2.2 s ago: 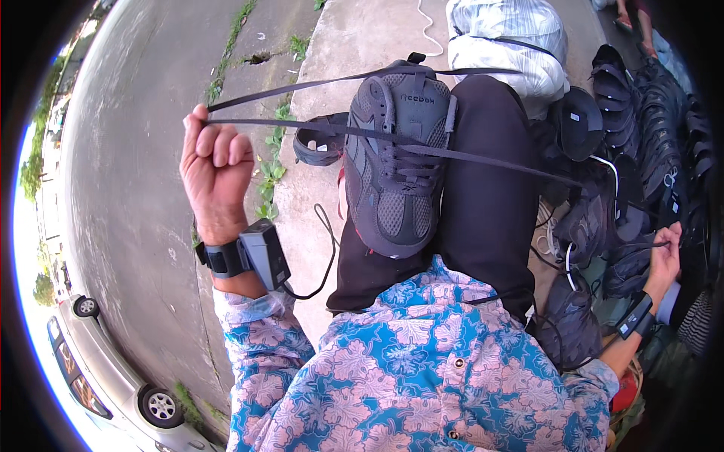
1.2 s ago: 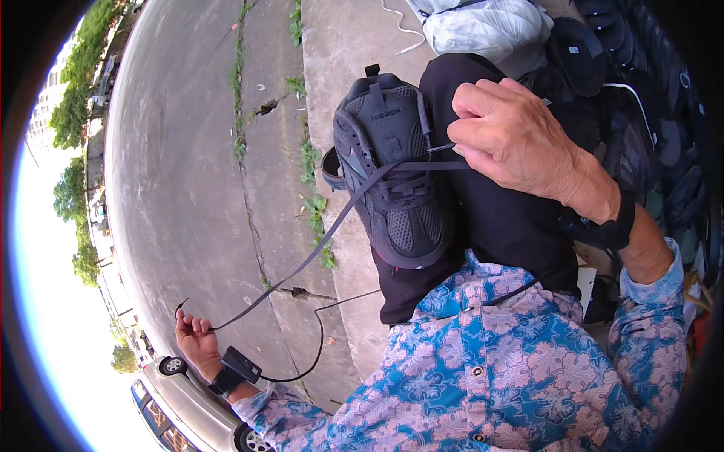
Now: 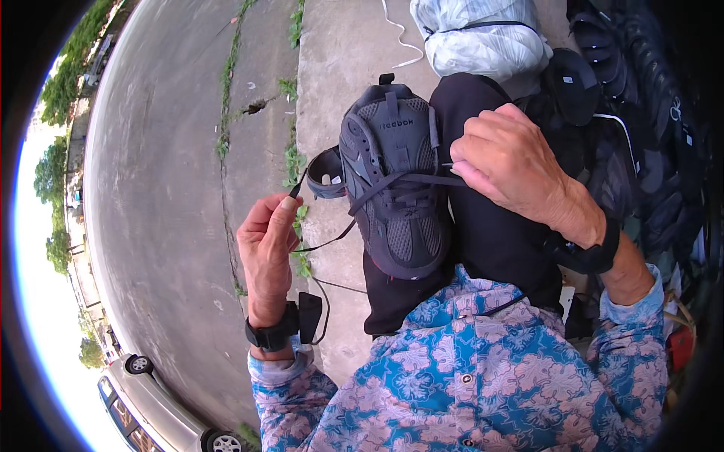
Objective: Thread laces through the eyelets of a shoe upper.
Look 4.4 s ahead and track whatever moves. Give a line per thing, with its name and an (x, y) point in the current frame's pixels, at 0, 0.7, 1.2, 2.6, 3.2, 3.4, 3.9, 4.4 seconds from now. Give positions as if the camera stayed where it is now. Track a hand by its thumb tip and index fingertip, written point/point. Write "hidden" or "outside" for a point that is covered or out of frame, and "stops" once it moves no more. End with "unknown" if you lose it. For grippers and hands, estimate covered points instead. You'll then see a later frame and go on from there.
dark grey shoelace: (405, 175) (402, 177) (405, 178) (387, 183) (398, 190) (404, 183) (388, 177) (388, 173)
dark grey Reebok shoe upper: (398, 181) (398, 181) (396, 182) (388, 159) (401, 174) (402, 172) (398, 180) (396, 181)
left hand: (285, 198)/(295, 196) (348, 184)/(352, 181) (361, 184)/(363, 187) (369, 177)/(375, 201) (376, 174)/(383, 198) (374, 180)/(382, 199) (209, 219)/(224, 214) (197, 215)/(202, 194)
right hand: (462, 163)/(471, 159) (456, 168)/(465, 163) (449, 163)/(458, 160) (386, 166)/(389, 164) (405, 162)/(404, 159) (428, 138)/(425, 137) (422, 145)/(424, 136) (446, 128)/(439, 109)

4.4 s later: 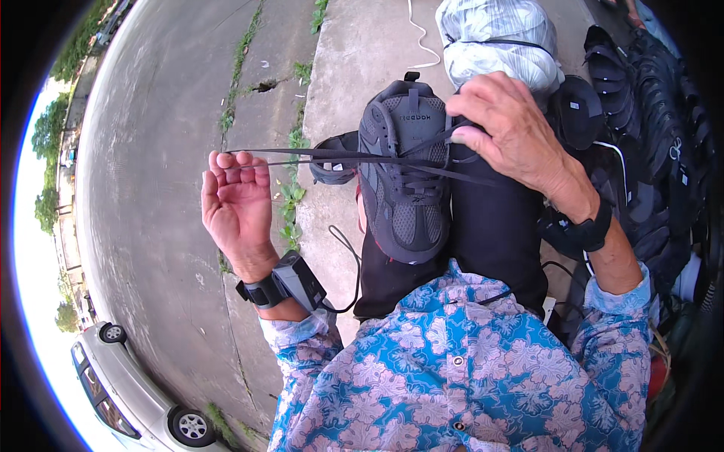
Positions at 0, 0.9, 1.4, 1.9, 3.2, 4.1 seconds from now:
dark grey shoelace: (405, 162) (414, 169) (456, 175) (455, 168) (422, 169) (483, 136)
dark grey Reebok shoe upper: (407, 172) (407, 172) (413, 169) (406, 171) (407, 154) (407, 150)
left hand: (205, 177)/(214, 156) (344, 135)/(369, 144) (449, 155)/(449, 157) (434, 146)/(433, 155) (423, 160)/(418, 154) (455, 160)/(450, 166)
right hand: (463, 129)/(459, 112) (635, 130)/(638, 132) (475, 162)/(480, 159) (470, 155)/(473, 152) (434, 158)/(433, 148) (530, 64)/(525, 81)

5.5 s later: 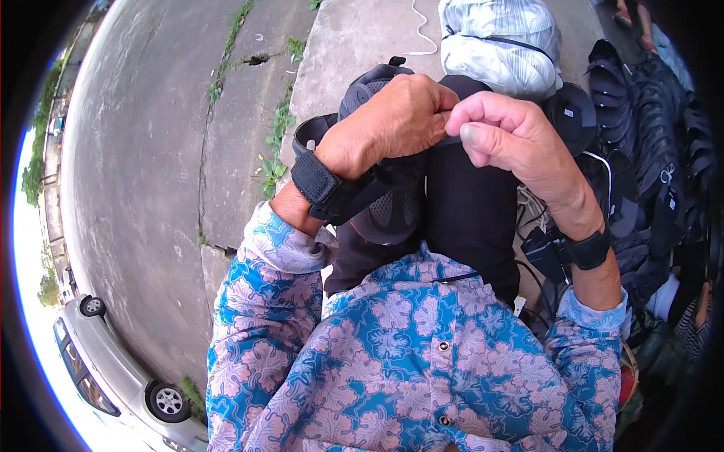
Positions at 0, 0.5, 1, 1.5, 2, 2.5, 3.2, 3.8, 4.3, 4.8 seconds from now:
dark grey shoelace: (446, 140) (389, 144) (369, 141) (374, 147) (381, 147) (389, 143) (397, 153) (396, 154) (403, 158) (404, 154)
left hand: (460, 120)/(454, 114) (218, 32)/(263, 8) (83, 213)/(82, 197) (80, 283)/(82, 283) (97, 197)/(103, 181) (319, 108)/(322, 108) (375, 103)/(370, 97) (369, 106)/(374, 100) (387, 132)/(386, 115) (370, 109)/(368, 100)
right hand: (464, 134)/(452, 139) (463, 161)/(457, 142) (626, 148)/(613, 142) (695, 258)/(698, 250) (570, 129)/(554, 119) (439, 132)/(438, 124) (420, 127)/(419, 129) (415, 134)/(417, 129) (414, 131)/(414, 124) (435, 126)/(436, 116)

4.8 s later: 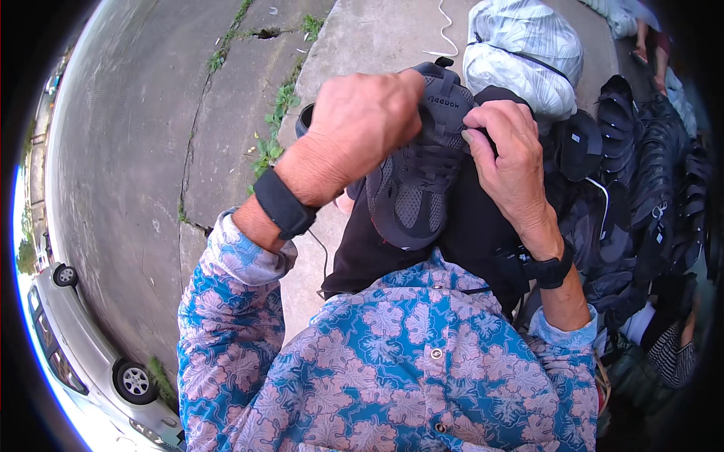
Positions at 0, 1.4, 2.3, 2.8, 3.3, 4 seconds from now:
left hand: (405, 102)/(403, 92) (412, 141)/(410, 131) (417, 135)/(405, 132) (427, 131)/(428, 124) (415, 136)/(419, 124) (409, 106)/(421, 98)
right hand: (468, 132)/(473, 122) (452, 135)/(457, 128) (456, 137)/(464, 125) (453, 142)/(459, 136) (450, 140)/(456, 138) (449, 146)/(463, 140)

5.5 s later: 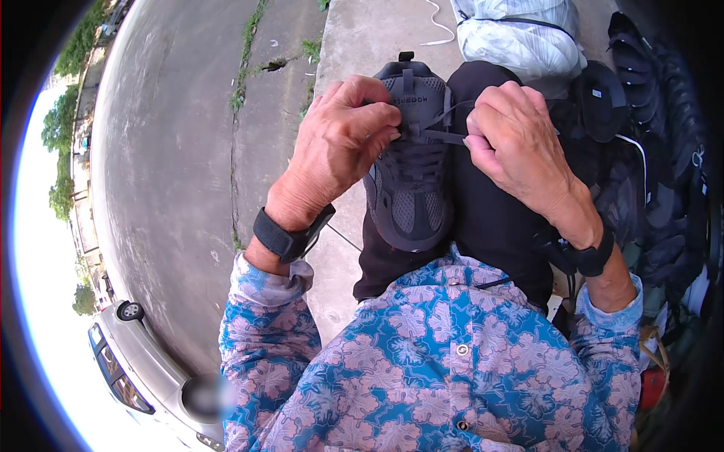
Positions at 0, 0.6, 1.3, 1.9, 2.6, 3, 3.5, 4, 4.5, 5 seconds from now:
dark grey shoelace: (424, 138) (424, 132) (412, 135) (419, 151) (411, 144) (419, 137) (418, 134) (417, 134) (420, 146) (418, 145)
left hand: (391, 132)/(395, 120) (282, 73)/(276, 75) (148, 131)/(143, 134) (396, 134)/(405, 113) (388, 105)/(361, 145) (382, 126)/(367, 131) (289, 119)/(286, 171) (117, 233)/(122, 241) (141, 230)/(146, 232) (130, 286)/(130, 275)
right hand: (475, 136)/(482, 131) (519, 153)/(533, 146) (493, 226)/(501, 218) (443, 130)/(453, 124) (436, 120)/(447, 117) (455, 131)/(465, 128) (517, 146)/(516, 137) (636, 192)/(636, 183) (644, 245)/(643, 238) (658, 162)/(649, 149)

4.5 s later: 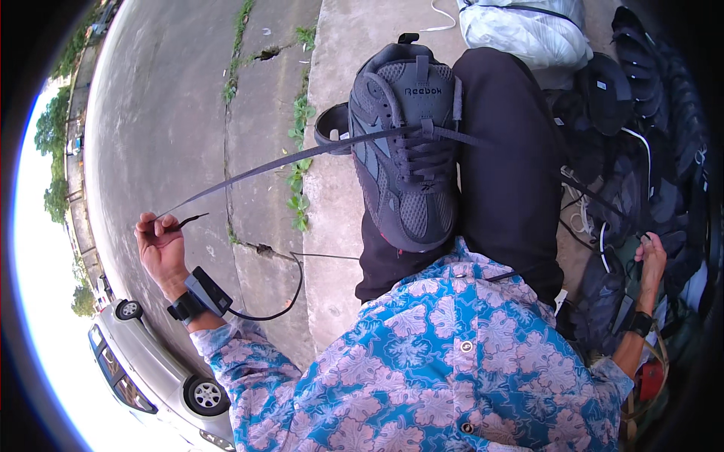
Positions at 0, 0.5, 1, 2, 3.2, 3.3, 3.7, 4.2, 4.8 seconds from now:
dark grey shoelace: (423, 132) (423, 131) (422, 126) (425, 124) hidden hidden hidden hidden (412, 115)
dark grey Reebok shoe upper: (407, 148) (407, 148) (407, 148) (407, 148) (394, 115) (396, 119) (377, 115) (380, 100) (412, 142)
left hand: (134, 228)/(139, 231) (126, 286)/(125, 276) (187, 185)/(185, 164) (298, 151)/(301, 157) (363, 117)/(356, 121) (354, 117)/(346, 124) (347, 128)/(350, 124) (362, 121)/(371, 127) (193, 125)/(208, 106)
right hand: (646, 237)/(644, 230) (661, 155)/(652, 141) (498, 115)/(494, 90) (481, 130)/(484, 126) (442, 123)/(450, 130) (430, 123)/(440, 131) (373, 116)/(382, 112) (375, 116)/(383, 112) (469, 90)/(472, 73)

